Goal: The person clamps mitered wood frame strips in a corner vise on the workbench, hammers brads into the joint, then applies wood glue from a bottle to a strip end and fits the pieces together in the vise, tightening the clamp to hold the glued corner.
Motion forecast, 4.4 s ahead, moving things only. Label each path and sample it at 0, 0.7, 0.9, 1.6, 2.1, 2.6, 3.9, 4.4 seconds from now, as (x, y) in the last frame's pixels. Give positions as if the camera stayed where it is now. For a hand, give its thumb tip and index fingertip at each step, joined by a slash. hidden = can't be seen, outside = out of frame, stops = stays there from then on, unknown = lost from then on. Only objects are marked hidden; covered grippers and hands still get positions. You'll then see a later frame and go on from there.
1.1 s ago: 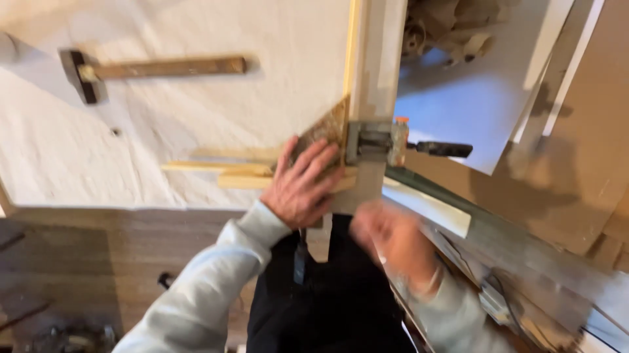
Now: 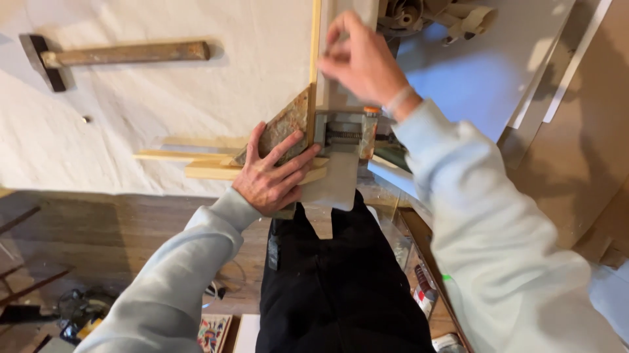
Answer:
black vise screw handle: hidden (417, 142) (416, 138) (410, 140) (407, 140) (397, 142) (379, 154) (379, 154)
left hand: (294, 193)/(302, 171) (292, 191)/(297, 170) (293, 191)/(299, 168) (293, 192)/(301, 169) (294, 191)/(302, 168) (296, 191)/(305, 166) (276, 186)/(299, 164) (192, 159)/(208, 148)
right hand: (319, 56)/(333, 43) (422, 129)/(422, 146) (415, 155)/(419, 127) (413, 149)/(414, 126) (398, 146)/(401, 130) (394, 140)/(401, 131) (240, 213)/(293, 209) (248, 191)/(299, 182)

